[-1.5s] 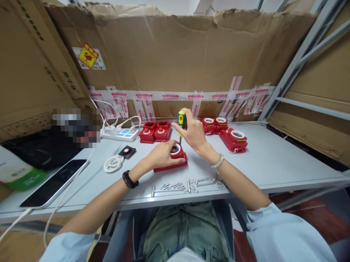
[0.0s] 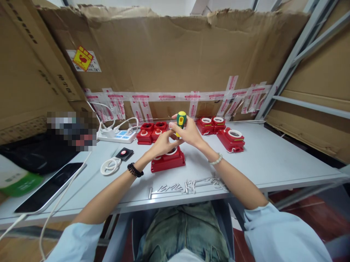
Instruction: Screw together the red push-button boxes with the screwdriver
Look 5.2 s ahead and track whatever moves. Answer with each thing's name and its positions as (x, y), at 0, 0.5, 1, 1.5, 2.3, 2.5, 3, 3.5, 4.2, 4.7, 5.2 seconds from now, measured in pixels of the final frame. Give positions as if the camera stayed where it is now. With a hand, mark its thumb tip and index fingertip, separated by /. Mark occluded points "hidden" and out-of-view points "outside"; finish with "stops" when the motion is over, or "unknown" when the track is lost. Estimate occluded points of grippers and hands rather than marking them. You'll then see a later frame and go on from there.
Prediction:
green and yellow screwdriver: (180, 124) (178, 123) (180, 123) (179, 123) (180, 124) (180, 124) (190, 119) (198, 115) (192, 120) (184, 125) (178, 130)
red box cover with white ring: (167, 155) (167, 155) (167, 155) (167, 155) (167, 155) (167, 155) (167, 155) (168, 155) (166, 154) (187, 155) (186, 156)
red box base: (168, 166) (168, 166) (168, 166) (168, 166) (168, 166) (168, 166) (169, 166) (169, 166) (169, 164) (189, 165) (189, 166)
black square button insert: (171, 150) (171, 150) (171, 150) (171, 150) (171, 149) (171, 149) (170, 149) (170, 149) (170, 149) (192, 150) (190, 151)
left hand: (183, 140)/(180, 139) (181, 140)/(181, 139) (181, 139)/(178, 141) (181, 137)/(175, 138) (179, 160)/(178, 143) (180, 160)/(178, 142) (180, 154)/(179, 143) (181, 150)/(179, 152) (164, 167)/(164, 153) (184, 169)/(180, 143) (184, 168)/(175, 158)
right hand: (170, 123)/(173, 119) (169, 122)/(174, 121) (170, 122)/(175, 120) (170, 124)/(178, 123) (171, 125)/(179, 122) (170, 125)/(179, 123) (180, 116)/(186, 113) (188, 110)/(195, 107) (182, 115)/(191, 105) (176, 119)/(182, 109) (172, 126)/(174, 116)

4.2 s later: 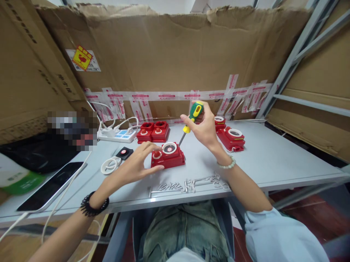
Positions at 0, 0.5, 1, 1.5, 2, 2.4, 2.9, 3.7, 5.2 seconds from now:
green and yellow screwdriver: (191, 119) (183, 124) (177, 129) (176, 129) (176, 128) (173, 129) (172, 128) (173, 126) (177, 127)
red box cover with white ring: (166, 154) (186, 155) stops
red box base: (169, 164) (189, 165) stops
black square button insert: (170, 148) (191, 149) stops
left hand: (163, 166)/(163, 153) (184, 168)/(180, 143) (184, 168)/(175, 158) (183, 167)/(175, 157) (183, 167)/(176, 156) (183, 168)/(174, 158) (176, 145)/(179, 145) (179, 144)/(173, 143) (176, 148)/(175, 149)
right hand: (181, 115)/(191, 104) (175, 119)/(181, 108) (171, 125)/(173, 115) (169, 125)/(171, 115) (168, 123)/(172, 115) (167, 120)/(171, 116) (165, 123)/(165, 119) (166, 127)/(170, 119) (167, 124)/(174, 121)

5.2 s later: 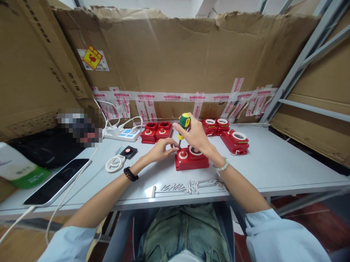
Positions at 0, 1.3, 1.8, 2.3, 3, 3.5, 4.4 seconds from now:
green and yellow screwdriver: (183, 128) (187, 131) (184, 135) (178, 138) (182, 136) stops
left hand: (180, 149)/(179, 150) (179, 165)/(178, 150) (187, 166)/(183, 156) (187, 167)/(185, 156) (185, 157)/(184, 158) (187, 160)/(179, 159) (184, 158)/(183, 158)
right hand: (173, 125)/(180, 122) (177, 128)/(184, 124) (176, 131)/(183, 130) (169, 139)/(168, 124) (173, 136)/(171, 125) (168, 137)/(173, 127) (178, 137)/(174, 125)

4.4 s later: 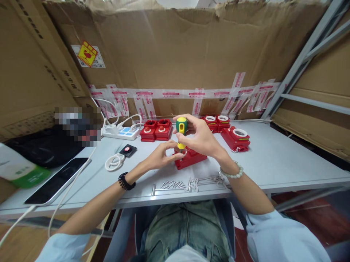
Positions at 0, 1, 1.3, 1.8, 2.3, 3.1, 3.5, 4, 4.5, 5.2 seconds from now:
green and yellow screwdriver: (182, 133) (182, 132) (186, 134) (185, 132) (202, 122) (207, 123) (201, 137) (221, 119) (217, 121) (213, 122)
red box cover with white ring: (190, 155) (191, 155) (191, 155) (191, 154) (189, 151) (190, 149) (186, 147) (201, 120) (197, 121) (194, 123)
red box base: (191, 162) (192, 162) (192, 162) (192, 161) (192, 160) (192, 160) (188, 160) (188, 159) (187, 155) (187, 155)
black square button insert: (196, 146) (196, 146) (196, 146) (196, 146) (196, 146) (194, 144) (192, 146) (192, 146) (150, 140) (122, 149)
left hand: (184, 156)/(183, 155) (186, 154)/(179, 154) (184, 156)/(182, 156) (184, 160)/(181, 161) (178, 174)/(174, 175) (193, 162)/(191, 141) (188, 159)/(189, 140) (196, 153)/(195, 143) (155, 143)/(154, 139) (127, 146)/(122, 141)
right hand: (177, 135)/(173, 122) (172, 134)/(174, 124) (172, 133)/(175, 124) (172, 131)/(182, 126) (193, 109)/(197, 108) (194, 124)/(197, 122) (194, 154)/(188, 135) (203, 125)/(209, 114) (200, 126)/(205, 116) (196, 128)/(203, 117)

